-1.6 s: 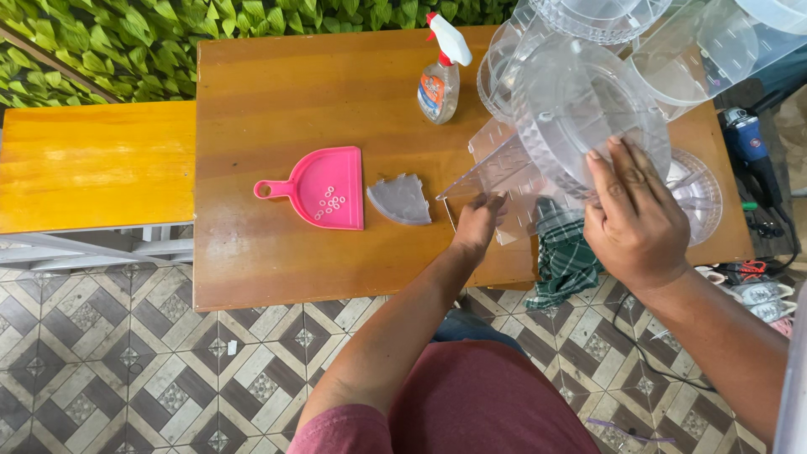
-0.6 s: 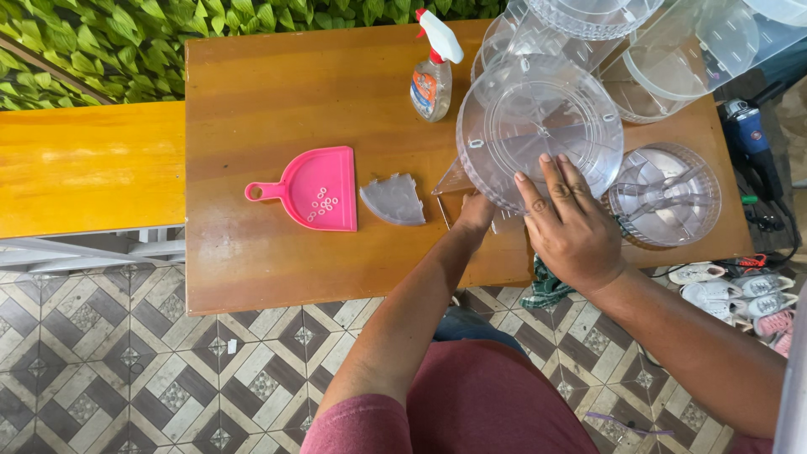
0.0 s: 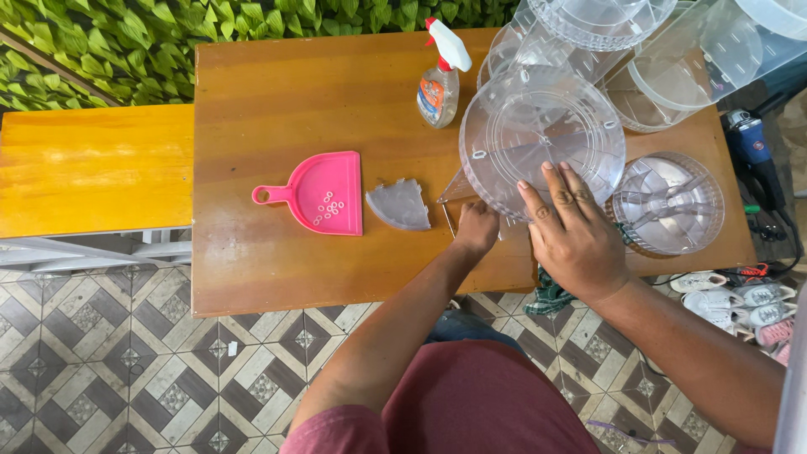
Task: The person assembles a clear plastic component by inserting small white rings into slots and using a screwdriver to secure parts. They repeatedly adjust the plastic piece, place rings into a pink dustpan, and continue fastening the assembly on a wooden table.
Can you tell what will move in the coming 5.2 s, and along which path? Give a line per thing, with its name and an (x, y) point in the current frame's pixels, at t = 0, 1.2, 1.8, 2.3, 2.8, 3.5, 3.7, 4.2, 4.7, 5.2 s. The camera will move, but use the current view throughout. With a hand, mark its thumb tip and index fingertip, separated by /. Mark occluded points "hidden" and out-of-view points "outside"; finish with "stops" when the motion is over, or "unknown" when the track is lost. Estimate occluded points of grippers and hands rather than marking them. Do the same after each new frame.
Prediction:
yellow and black screwdriver: (454, 233) (454, 233) (454, 233) hidden hidden (592, 248) (597, 252) (602, 244) (612, 230) (608, 233)
left hand: (499, 210)/(502, 204) (476, 185)/(484, 156) (467, 183)/(470, 171) (471, 176)/(466, 157) (481, 167)/(469, 147) (479, 173)/(468, 142) (497, 206)/(504, 178) (538, 237)/(561, 202) stops
right hand: (535, 219)/(522, 180) (577, 223)/(565, 202) (488, 290)/(490, 283) (452, 251)/(457, 241) (571, 315)/(558, 299) (620, 250)/(598, 216) (621, 250)/(600, 220) (619, 241)/(600, 218) (623, 229)/(602, 212) (611, 233)/(579, 203)

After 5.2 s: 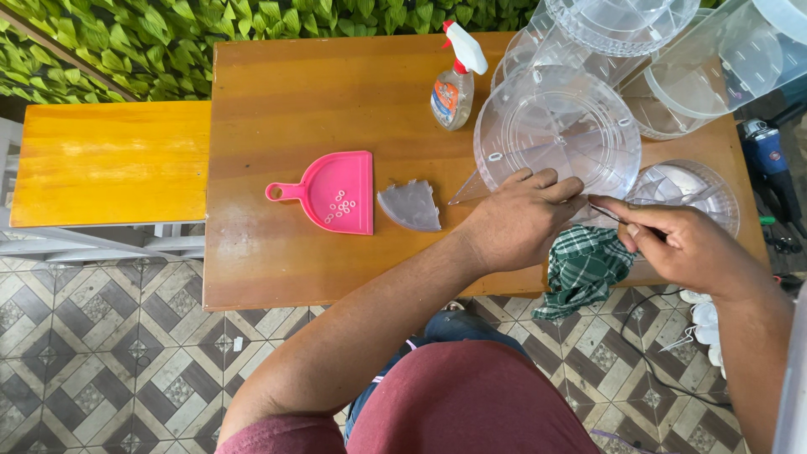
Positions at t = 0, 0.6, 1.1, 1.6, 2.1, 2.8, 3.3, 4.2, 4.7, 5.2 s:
yellow and black screwdriver: (638, 227) (651, 218) (658, 205) (664, 137) (662, 217) (638, 232) (620, 221) (618, 255) (664, 234) (654, 249)
left hand: (560, 232)/(583, 205) (559, 211)/(564, 182) (497, 139)/(486, 144) (529, 201)/(532, 208) (545, 203)/(557, 208) (542, 203)/(555, 210) (544, 201)/(554, 215) (551, 222)/(572, 207) (555, 226)/(570, 210) (556, 244)/(575, 210)
right hand: (632, 235)/(599, 203) (642, 224)/(620, 196) (629, 185)/(624, 186) (630, 126)/(630, 115) (652, 220)/(631, 185) (600, 243)/(601, 214) (579, 234)/(580, 206) (622, 267)/(610, 253) (659, 276)/(633, 228) (672, 313)/(618, 233)

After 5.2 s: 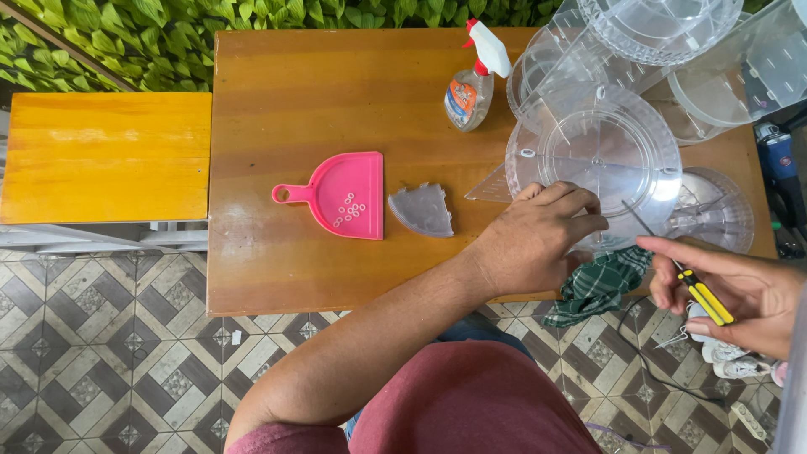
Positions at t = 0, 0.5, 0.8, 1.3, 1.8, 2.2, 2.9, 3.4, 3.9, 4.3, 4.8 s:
yellow and black screwdriver: (682, 270) (736, 246) (713, 239) (687, 238) (724, 229) (679, 302) (654, 325) (638, 325) (686, 324) (709, 240) (712, 201)
left hand: (580, 263)/(602, 228) (607, 256)/(616, 222) (613, 254)/(623, 221) (613, 255)/(621, 221) (608, 255)/(620, 223) (611, 253)/(620, 222) (620, 269)/(604, 227) (625, 254)/(603, 219) (578, 232)/(590, 201) (535, 165)/(511, 156) (543, 192)/(515, 197)
right hand: (695, 334)/(642, 249) (711, 244)/(683, 242) (691, 237)/(665, 239) (662, 236)/(651, 239) (699, 219)/(670, 236) (669, 287)/(645, 274) (645, 297)/(631, 285) (626, 292)/(633, 280) (677, 295)/(665, 272) (690, 222)/(690, 212) (682, 191)/(685, 179)

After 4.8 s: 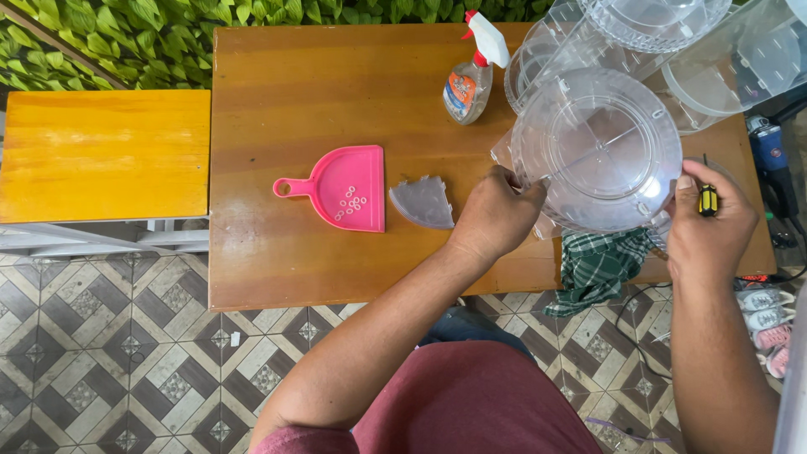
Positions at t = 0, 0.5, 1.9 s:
yellow and black screwdriver: (707, 190) (777, 226) (754, 225)
left hand: (543, 183)/(515, 189) (561, 198)/(553, 168) (590, 251)/(632, 212)
right hand: (678, 181)/(681, 169) (784, 218)/(748, 209) (730, 213)/(710, 216)

